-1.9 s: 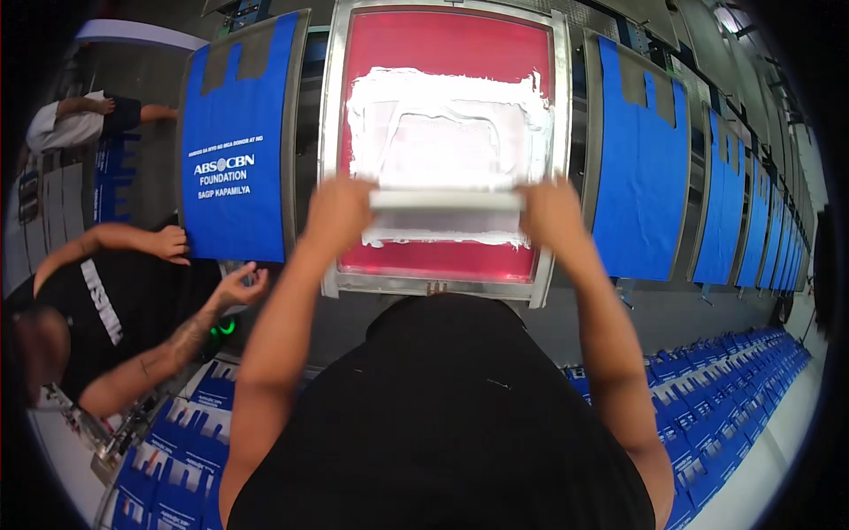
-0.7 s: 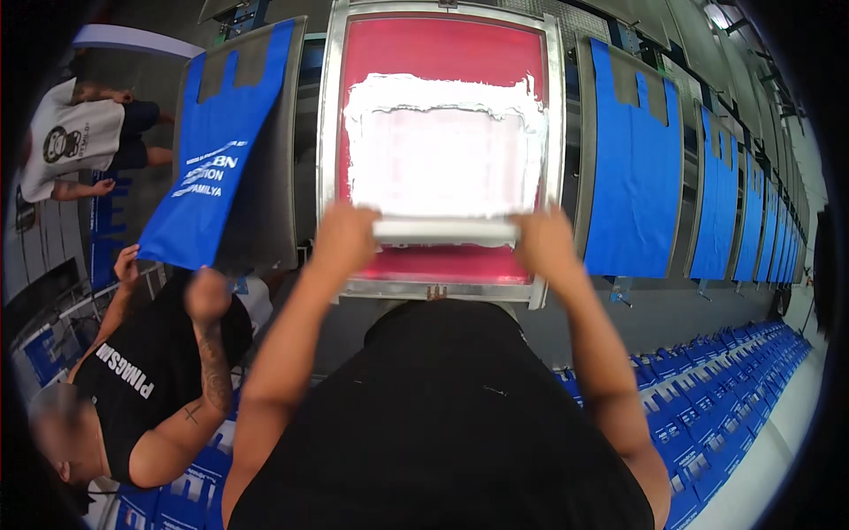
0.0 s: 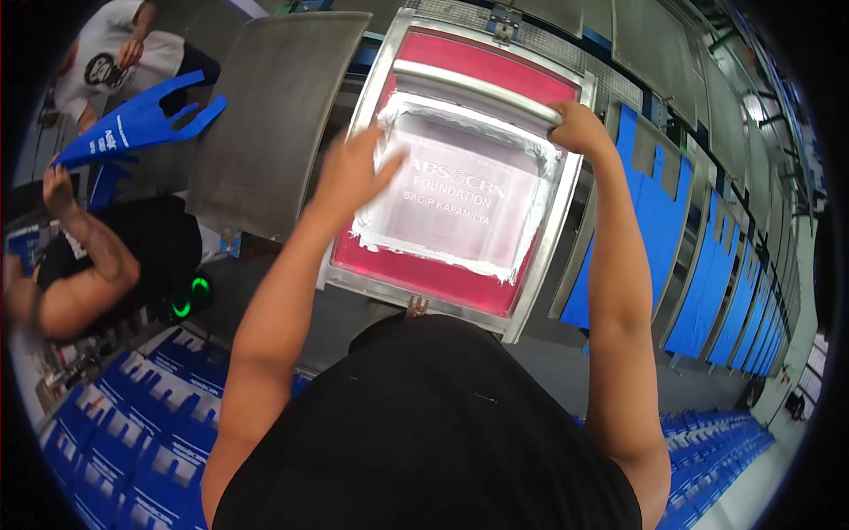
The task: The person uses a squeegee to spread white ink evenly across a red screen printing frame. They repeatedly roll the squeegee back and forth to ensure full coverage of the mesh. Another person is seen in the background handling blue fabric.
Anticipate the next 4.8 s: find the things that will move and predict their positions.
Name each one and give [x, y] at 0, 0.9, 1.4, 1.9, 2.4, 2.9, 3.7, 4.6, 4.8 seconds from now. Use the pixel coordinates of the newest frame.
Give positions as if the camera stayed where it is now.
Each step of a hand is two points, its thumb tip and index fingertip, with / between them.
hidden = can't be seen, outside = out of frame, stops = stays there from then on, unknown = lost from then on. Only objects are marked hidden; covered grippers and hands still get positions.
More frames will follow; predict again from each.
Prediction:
metal-handled squeegee: [478, 95] [449, 243] [455, 205] [453, 187] [590, 249] [589, 220] [576, 284] [572, 301] [565, 313]
red screen printing frame: [458, 175] [467, 160] [465, 159] [462, 161] [600, 222] [598, 208] [608, 222] stops
left hand: [409, 167]/[391, 160] [434, 301]/[425, 318] [411, 279]/[396, 282] [322, 180]/[318, 172] [492, 223]/[484, 209] [487, 195]/[471, 184] [541, 280]/[546, 255] [524, 300]/[534, 285] [517, 307]/[530, 294]
right hand: [562, 137]/[546, 115] [492, 259]/[478, 237] [516, 242]/[526, 226] [526, 216]/[528, 205] [635, 281]/[637, 269] [638, 249]/[638, 235] [617, 303]/[617, 287] [610, 318]/[608, 304] [605, 326]/[602, 312]

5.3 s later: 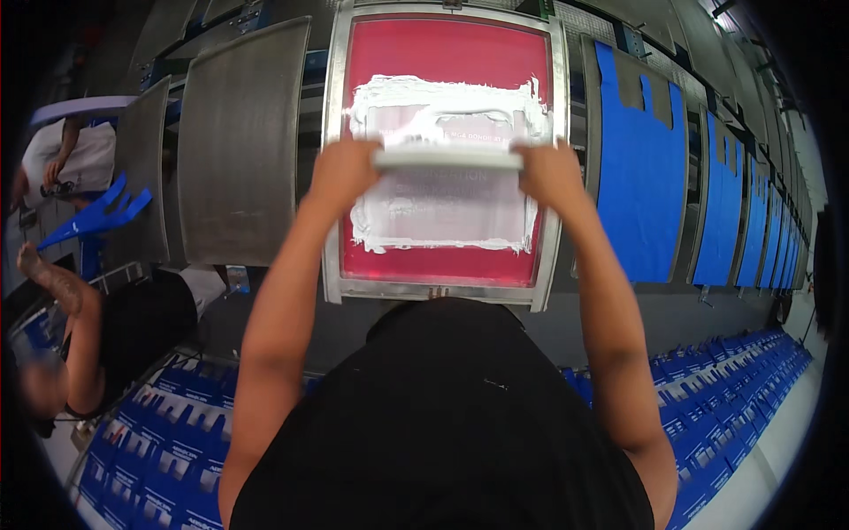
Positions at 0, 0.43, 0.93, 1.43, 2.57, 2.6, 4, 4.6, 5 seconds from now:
metal-handled squeegee: [447, 160] [452, 122] [449, 176] [445, 251] [341, 68] [340, 78] [302, 242] [352, 275] [320, 227]
red screen printing frame: [447, 151] [447, 151] [447, 151] [447, 151] [355, 142] [353, 143] [315, 181] [385, 217] [374, 164]
left hand: [382, 178]/[378, 161] [389, 125]/[388, 109] [385, 181]/[388, 164] [381, 253]/[389, 237] [349, 308]/[353, 320] [349, 308]/[353, 321] [209, 302]/[205, 289] [244, 292]/[242, 277] [224, 244]/[225, 231]
right hand: [530, 184]/[514, 162] [524, 133]/[511, 118] [523, 187]/[509, 171] [516, 261]/[504, 247] [395, 76]/[378, 59] [393, 88]/[375, 70] [382, 231]/[386, 211] [429, 287]/[437, 268] [390, 243]/[399, 220]

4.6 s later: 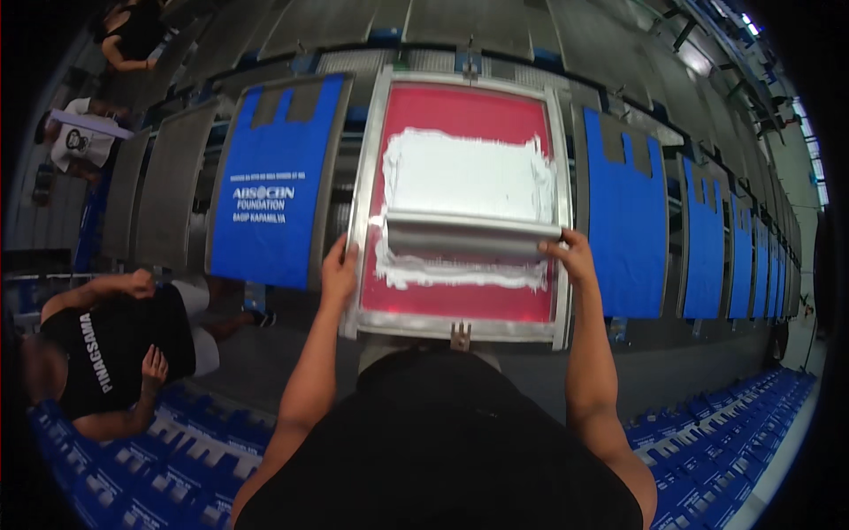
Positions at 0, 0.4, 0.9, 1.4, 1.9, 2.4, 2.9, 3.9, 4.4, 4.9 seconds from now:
metal-handled squeegee: [474, 233] [446, 190] [440, 202] [448, 165] [447, 190] [437, 194] [447, 176] [467, 60] [473, 89] [478, 41]
red screen printing frame: [467, 205] [454, 162] [454, 159] [463, 140] stops
left hand: [356, 241]/[348, 231] [335, 195]/[331, 186] [330, 205]/[319, 194] [381, 161]/[380, 151] [382, 197]/[385, 178] [379, 192]/[386, 176] [385, 172]/[391, 155] [406, 70]/[404, 64] [412, 92]/[417, 84] [425, 201]/[408, 206]
right hand: [544, 242]/[546, 230] [516, 205]/[519, 191] [507, 218]/[510, 201] [529, 184]/[517, 169] [525, 203]/[514, 185] [507, 205]/[494, 186] [523, 187]/[506, 169] [542, 86]/[527, 73] [540, 114]/[527, 101] [550, 57]/[532, 45]

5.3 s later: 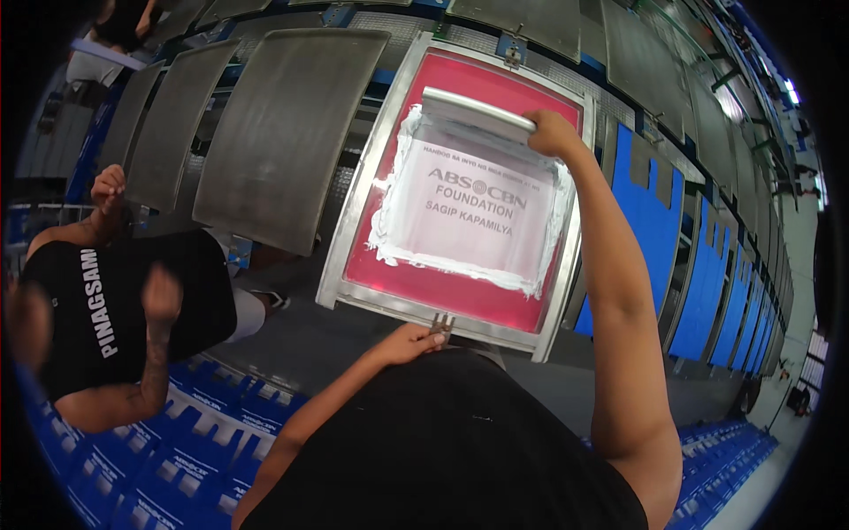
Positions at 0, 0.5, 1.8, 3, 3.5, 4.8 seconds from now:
metal-handled squeegee: [488, 118] [458, 305] [470, 238] [444, 201] [417, 252] [426, 255]
red screen printing frame: [472, 189] [471, 185] [478, 196] [438, 181] [427, 188] [427, 188]
left hand: [442, 335]/[436, 350] [445, 341]/[438, 357] [357, 213]/[355, 202] [333, 183]/[333, 179] [365, 248]/[366, 222] [368, 247]/[375, 236]
right hand: [538, 141]/[522, 123] [498, 322]/[492, 305] [528, 270]/[533, 258] [507, 219]/[511, 209] [486, 276]/[482, 259] [483, 276]/[478, 259]

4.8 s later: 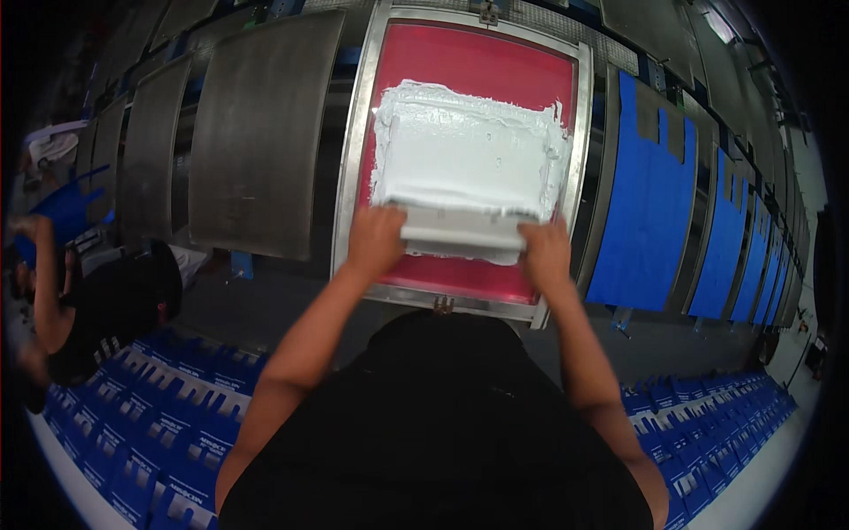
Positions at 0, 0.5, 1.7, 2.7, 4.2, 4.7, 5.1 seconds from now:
metal-handled squeegee: [462, 231] [450, 273] [448, 253] [446, 72] [469, 152] [544, 191] [569, 202]
red screen printing frame: [467, 164] [467, 164] [467, 164] [443, 146] [465, 140] [546, 154] [578, 175]
left hand: [393, 232]/[399, 218] [380, 261]/[388, 250] [378, 243]/[387, 227] [424, 311]/[418, 319] [341, 175]/[330, 171] [411, 201]/[399, 184] [448, 212]/[435, 197]
right hand: [528, 246]/[521, 227] [523, 275]/[512, 255] [525, 265]/[512, 244] [522, 91]/[507, 71] [543, 173]/[543, 161] [606, 218]/[608, 206] [625, 225]/[625, 213]

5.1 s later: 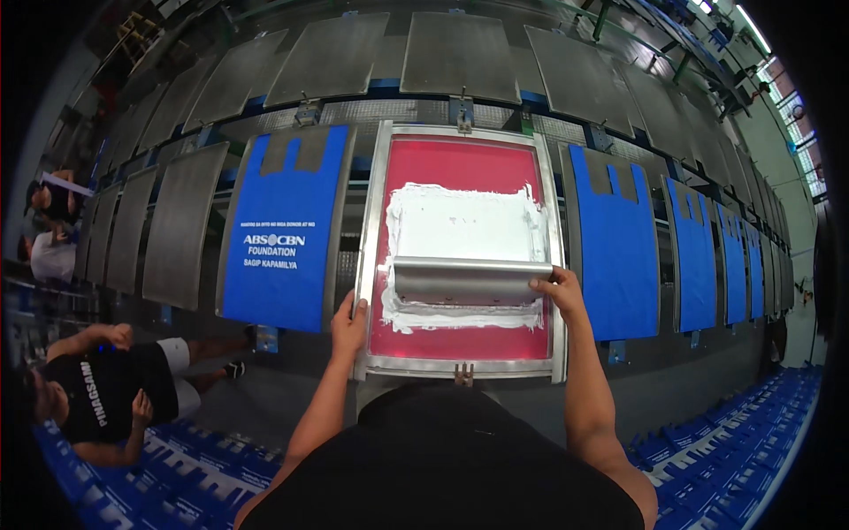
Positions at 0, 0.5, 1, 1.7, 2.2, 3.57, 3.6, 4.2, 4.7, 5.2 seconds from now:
metal-handled squeegee: [474, 278] [461, 258] [462, 263] [447, 221] [459, 335] [454, 322] [454, 340] [458, 330] [453, 205] [447, 187]
left hand: [364, 300]/[358, 290] [351, 278]/[344, 271] [357, 279]/[341, 267] [391, 237]/[399, 219] [401, 348]/[402, 331] [396, 301]/[395, 288] [394, 324]/[397, 312] [396, 323]/[401, 315] [406, 213]/[395, 194] [450, 392]/[448, 398]
right hand: [534, 286]/[535, 276] [526, 263]/[528, 251] [525, 267]/[526, 254] [509, 237]/[502, 226] [524, 343]/[512, 328] [524, 303]/[508, 287] [523, 325]/[507, 310] [523, 331]/[509, 314] [515, 211]/[501, 199] [503, 197]/[489, 182]

